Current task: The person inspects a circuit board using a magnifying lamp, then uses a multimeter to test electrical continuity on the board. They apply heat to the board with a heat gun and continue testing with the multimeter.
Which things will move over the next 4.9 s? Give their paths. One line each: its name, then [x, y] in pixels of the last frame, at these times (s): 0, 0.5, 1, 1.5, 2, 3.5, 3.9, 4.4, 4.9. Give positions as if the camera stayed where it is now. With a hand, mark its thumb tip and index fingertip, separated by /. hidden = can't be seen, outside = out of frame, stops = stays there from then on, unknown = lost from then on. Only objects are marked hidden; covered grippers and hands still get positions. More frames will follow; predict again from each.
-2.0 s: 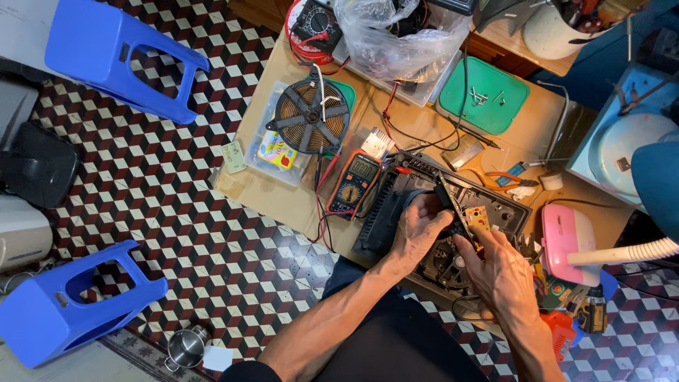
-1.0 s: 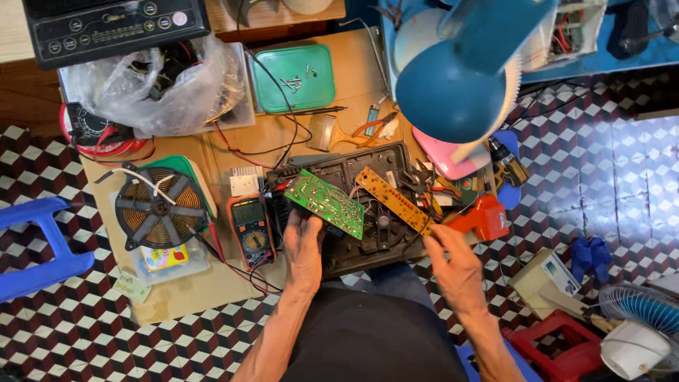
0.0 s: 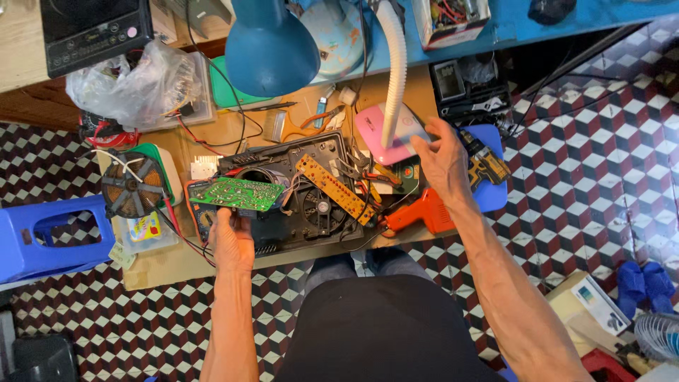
green circuit board: [238, 195] [246, 189] [243, 188] [241, 186] [243, 181] [235, 183] stops
magnifying lamp with pink base: [390, 133] [399, 128] [428, 91] [415, 84] [406, 91] stops
green and white box: [401, 178] [401, 178] [401, 178] [401, 178] [401, 178] [401, 178] [398, 162] [403, 154] [413, 159]
left hand: [227, 207]/[226, 202] [235, 201]/[230, 191] [230, 200]/[230, 193] [228, 199]/[229, 191] [228, 194]/[228, 185] [221, 195]/[223, 187] stops
right hand: [414, 142]/[429, 124] [395, 88]/[404, 91] [423, 75]/[429, 69] [412, 74]/[417, 71] [406, 89]/[411, 88] [364, 200]/[369, 186] [380, 185]/[372, 140] [393, 176]/[384, 130] [384, 183]/[382, 173]

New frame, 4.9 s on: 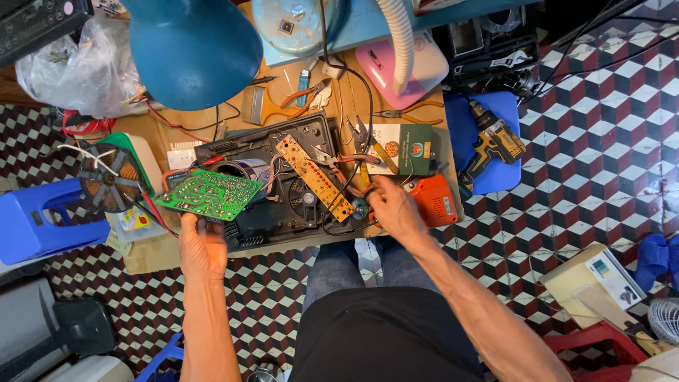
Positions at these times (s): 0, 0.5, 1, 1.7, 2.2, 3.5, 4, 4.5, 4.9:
green circuit board: [210, 194] [214, 191] [236, 189] [231, 188] [296, 179] hidden hidden hidden [287, 187]
long orange circuit board: [314, 177] [321, 178] [319, 193] [291, 162] stops
left hand: [194, 208]/[194, 199] [198, 203]/[199, 195] [226, 197]/[228, 184] [212, 194]/[226, 186] outside outside outside outside outside
right hand: [374, 192]/[374, 178] [356, 242]/[352, 220] [346, 249]/[346, 235] [259, 210]/[259, 197] [313, 196]/[315, 184] unknown

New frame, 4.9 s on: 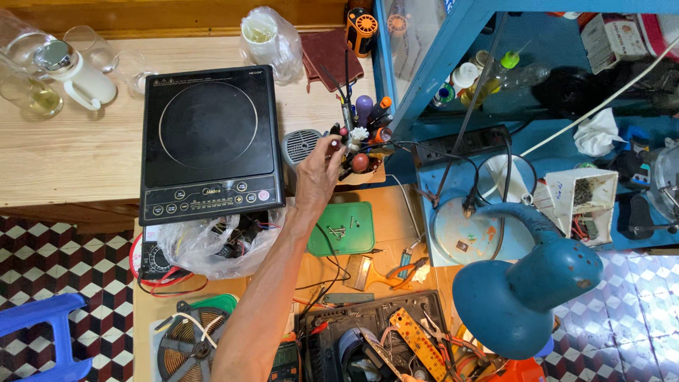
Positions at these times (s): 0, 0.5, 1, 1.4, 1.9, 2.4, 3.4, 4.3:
green circuit board: [380, 359] [381, 349] [378, 344] [374, 340] [383, 359] [397, 368] outside [392, 374]
screwdriver with dark and red handle: hidden hidden hidden [348, 162] [336, 211] outside outside outside
left hand: [342, 150]/[336, 137] [338, 156]/[334, 138] [357, 170]/[346, 159] [359, 160]/[346, 161] [349, 205]/[339, 201] outside outside outside
right hand: [406, 377]/[404, 362] [401, 378]/[402, 364] [400, 378]/[402, 362] [394, 373]/[397, 358] outside/[408, 378] outside/[421, 379] outside outside

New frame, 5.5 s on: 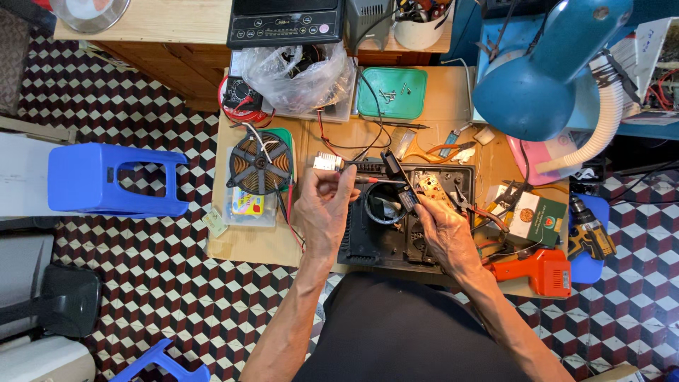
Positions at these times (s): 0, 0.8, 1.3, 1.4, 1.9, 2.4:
green circuit board: [402, 185] [391, 187] [385, 191] [386, 190] [380, 192] [381, 187]
screwdriver with dark and red handle: [361, 179] [362, 187] [326, 212] stops
left hand: [351, 174]/[339, 180] [377, 189]/[368, 181] [357, 199]/[356, 189] [356, 200]/[354, 190] [347, 199]/[351, 193] [347, 198]/[356, 189]
right hand: [418, 210]/[417, 198] [401, 220]/[405, 203] [379, 233]/[389, 210] [378, 234]/[388, 210] [372, 224]/[406, 187] [364, 224]/[397, 187]

